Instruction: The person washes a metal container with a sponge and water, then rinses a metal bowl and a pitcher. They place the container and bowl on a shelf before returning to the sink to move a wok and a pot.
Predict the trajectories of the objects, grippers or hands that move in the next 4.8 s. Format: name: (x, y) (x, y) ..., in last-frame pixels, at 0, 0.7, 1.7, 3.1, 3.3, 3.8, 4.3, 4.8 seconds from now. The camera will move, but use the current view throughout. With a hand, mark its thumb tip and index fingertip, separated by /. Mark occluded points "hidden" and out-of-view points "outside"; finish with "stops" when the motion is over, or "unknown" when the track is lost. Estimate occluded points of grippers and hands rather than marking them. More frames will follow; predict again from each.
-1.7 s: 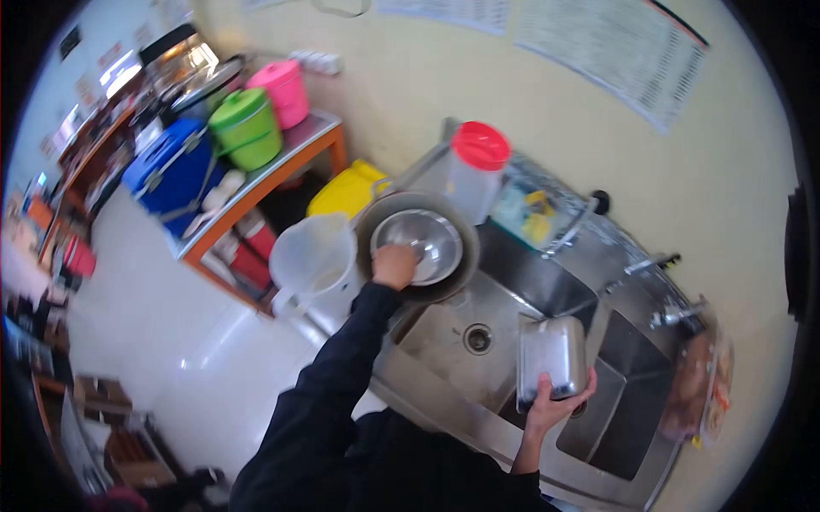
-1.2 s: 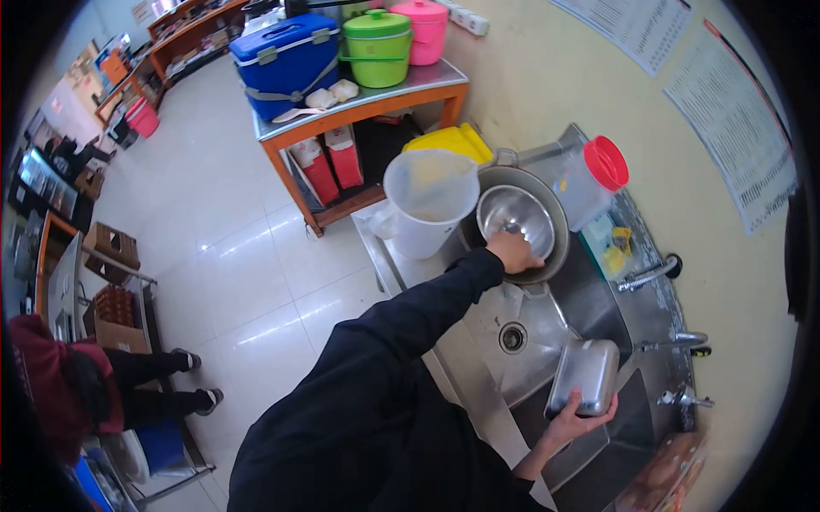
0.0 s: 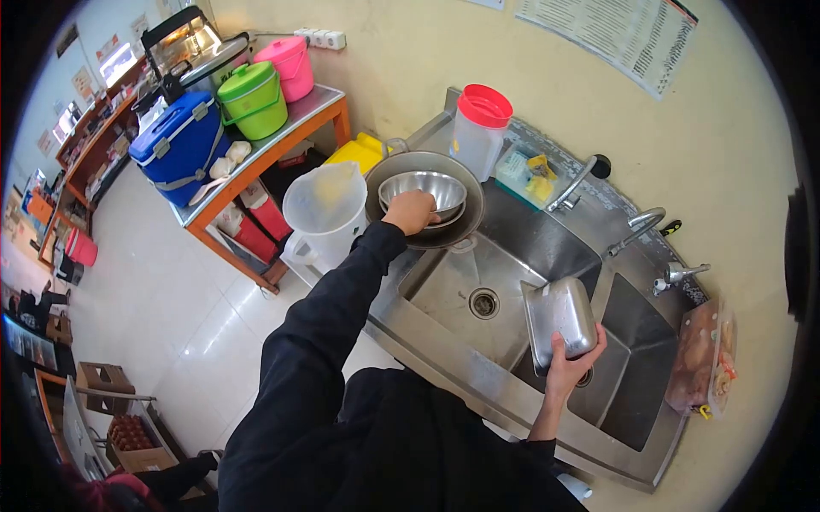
rectangular steel container: (560, 321) (583, 319) (619, 300) (567, 329) (528, 325) (513, 322) (510, 319) (519, 308)
round steel bowl: (423, 196) (530, 212) (533, 247) (465, 327) (430, 332) (421, 329) stops
metal spoon and fork: hidden hidden hidden (480, 321) (446, 328) (433, 318) (431, 315) (430, 328)
left hand: (440, 221)/(428, 213) (516, 184)/(510, 212) (499, 207)/(514, 218) (443, 370)/(446, 362) (410, 373)/(414, 365) (404, 372)/(403, 365) (404, 380)/(411, 369) (398, 376)/(418, 361)
right hand: (558, 334)/(598, 324) (581, 329)/(618, 323) (621, 313)/(652, 316) (589, 351)/(573, 324) (540, 343)/(524, 323) (535, 341)/(516, 319) (537, 338)/(520, 319) (551, 326)/(529, 304)

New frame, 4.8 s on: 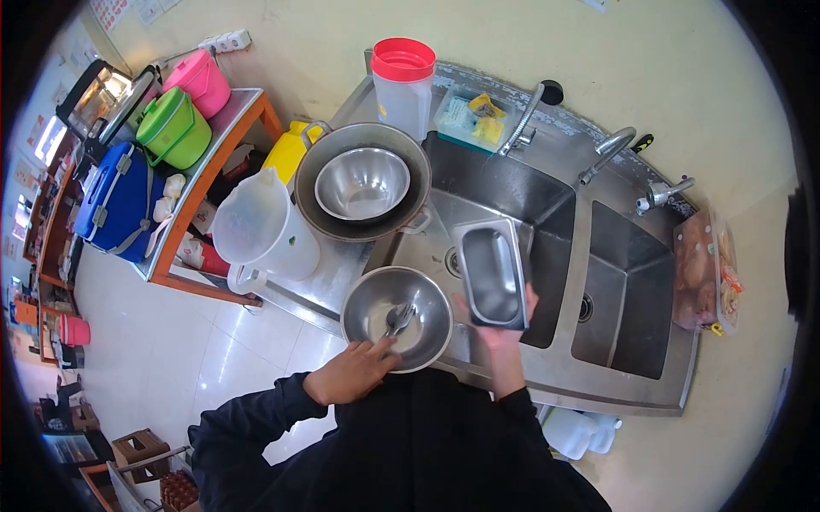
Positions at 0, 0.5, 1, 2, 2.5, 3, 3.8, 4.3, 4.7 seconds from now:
rectangular steel container: (492, 274) (534, 250) (524, 273) (553, 285) (577, 294) (648, 274) (608, 280) (594, 290) (601, 277)
round steel bowl: (363, 183) (363, 183) (363, 183) (372, 169) (500, 218) (534, 153) (502, 211) (486, 218) (487, 229)
left hand: (380, 379)/(396, 359) (372, 382)/(388, 353) (395, 348)/(377, 337) (370, 218)/(368, 218) (501, 193)/(500, 196) (461, 101)/(486, 108) (448, 152)/(470, 159) (446, 165)/(460, 176) (395, 178)/(424, 200)
right hand: (532, 286)/(502, 267) (534, 266)/(575, 241) (525, 287)/(562, 264) (552, 302)/(592, 284) (575, 309)/(611, 298) (643, 303)/(680, 303) (607, 295)/(641, 293) (600, 301)/(626, 301) (609, 297)/(629, 294)

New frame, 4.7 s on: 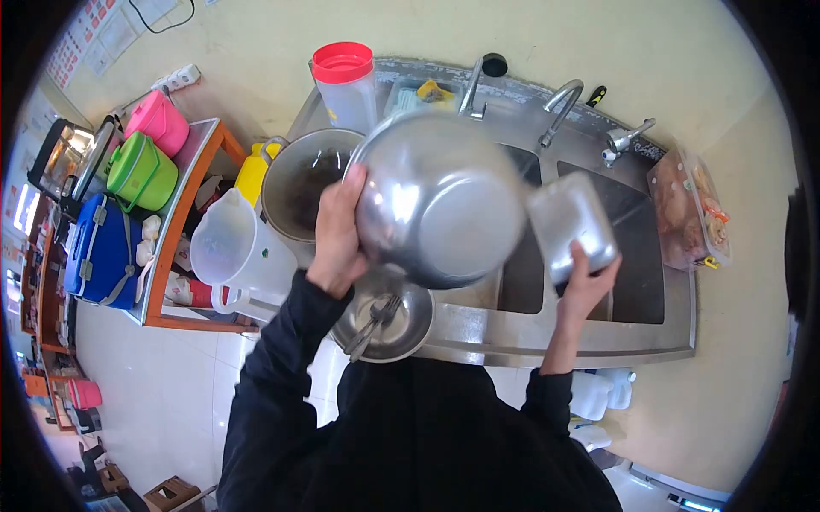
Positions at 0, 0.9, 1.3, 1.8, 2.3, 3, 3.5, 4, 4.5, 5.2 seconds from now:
rectangular steel container: (571, 228) (430, 276) (448, 269) (399, 313) (402, 344) (410, 343) (407, 345) (381, 391) (215, 492) hidden
round steel bowl: (384, 317) (384, 317) (384, 317) (384, 317) hidden hidden (348, 340) (276, 367) (151, 479) (71, 388)
round steel bowl: (439, 200) (359, 310) (353, 308) (306, 307) (358, 291) (380, 291) (377, 297) (357, 327) (193, 449) (97, 388)
left hand: (338, 169)/(371, 184) (304, 304)/(328, 300) (288, 307)/(312, 294) (260, 338)/(272, 316) (310, 310)/(322, 295) (326, 321)/(343, 323) (330, 329)/(327, 316) (302, 380)/(292, 355) (185, 486)/(183, 474) (101, 407)/(108, 408)
right hand: (584, 245)/(604, 239) (451, 290)/(483, 260) (466, 283)/(493, 262) (383, 332)/(406, 280) (381, 337)/(420, 278) (438, 254)/(428, 253) (435, 264)/(412, 256) (419, 271)/(390, 282) (188, 407)/(196, 404) (93, 368)/(98, 355)

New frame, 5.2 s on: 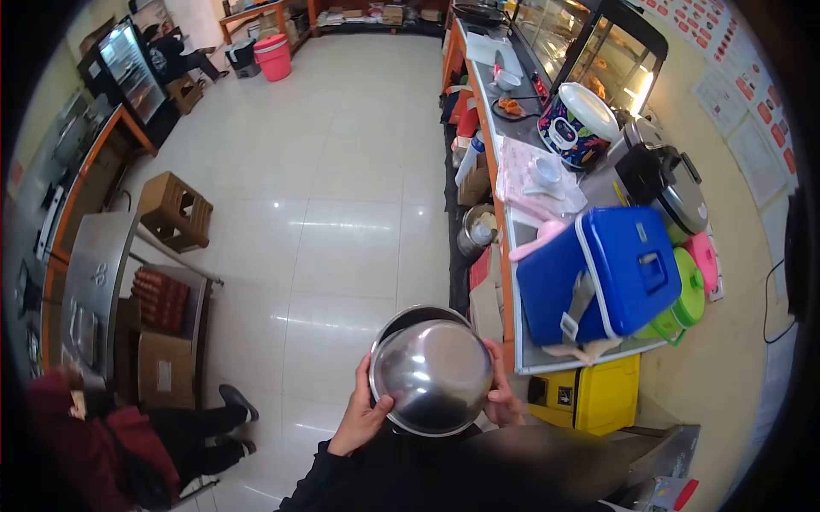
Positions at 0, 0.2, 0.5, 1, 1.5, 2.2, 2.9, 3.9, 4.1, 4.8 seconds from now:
round steel bowl: (416, 321) (409, 208) (415, 163) (440, 174) (441, 198) (436, 191) (458, 189) (485, 216) (485, 217) hidden
round steel bowl: (432, 376) (414, 268) (410, 200) (428, 196) (422, 214) (415, 202) (441, 202) (474, 228) (475, 229) (467, 230)
steel bowl with rice paddle and plastic bag: (477, 232) (477, 232) (477, 232) (477, 232) (477, 232) (489, 237) (501, 221) (500, 207) (500, 207) hidden
left hand: (393, 398)/(369, 355) (364, 262)/(367, 254) (374, 193)/(377, 196) (408, 189)/(408, 192) (410, 203)/(411, 202) (400, 192)/(401, 190) (427, 195)/(430, 192) (460, 228)/(459, 229) (458, 229)/(458, 231) (446, 219)/(452, 223)
right hand: (493, 394)/(485, 339) (470, 266)/(457, 246) (445, 194)/(445, 192) (447, 195)/(453, 191) (451, 223)/(456, 222) (464, 236)/(473, 240) (484, 221)/(500, 233) (475, 224)/(491, 234) (476, 225)/(493, 234) (438, 231)/(455, 230)

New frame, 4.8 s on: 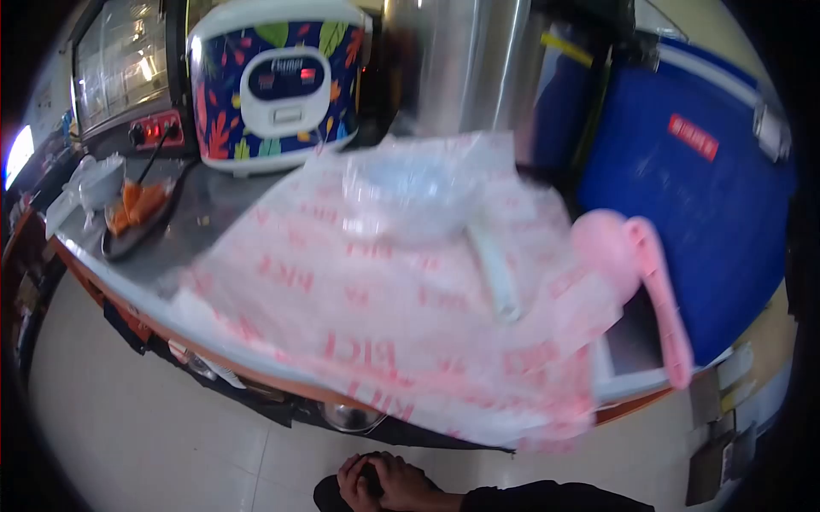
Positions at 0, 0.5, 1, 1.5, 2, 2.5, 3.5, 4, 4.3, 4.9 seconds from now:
dark two-handled wok: hidden (713, 214) (713, 214) (713, 214) (713, 214) (713, 214) (756, 213) (761, 209) (756, 206) (722, 201)
left hand: (359, 478)/(365, 463) outside (716, 450)/(693, 458) (747, 382)/(728, 392) (765, 238)/(755, 252) (778, 269)/(775, 282) (775, 254)/(773, 265) (774, 257)/(771, 264) (767, 260)/(763, 268) (756, 262)/(748, 241)
right hand: (376, 488)/(376, 457) outside unknown

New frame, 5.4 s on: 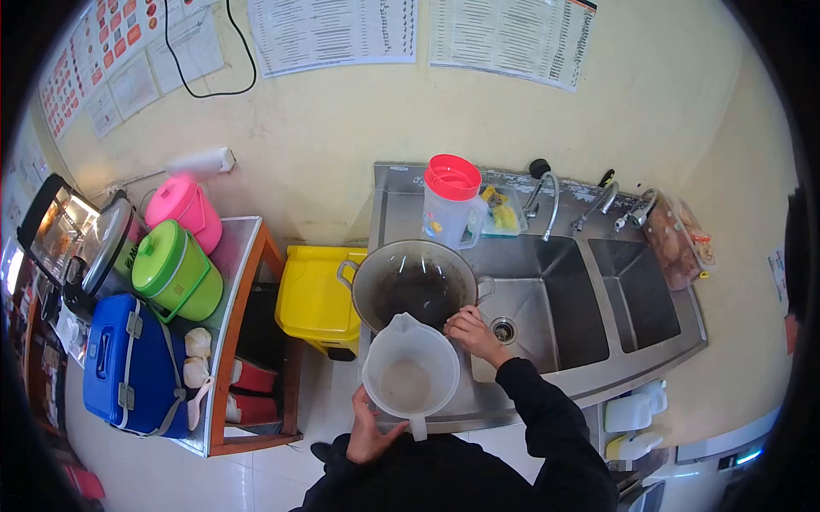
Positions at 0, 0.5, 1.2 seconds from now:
left hand: (406, 426)/(370, 385) (365, 382)/(357, 363) (368, 385)/(363, 357)
right hand: (456, 334)/(448, 331) (475, 229)/(495, 211) (454, 225)/(472, 210)

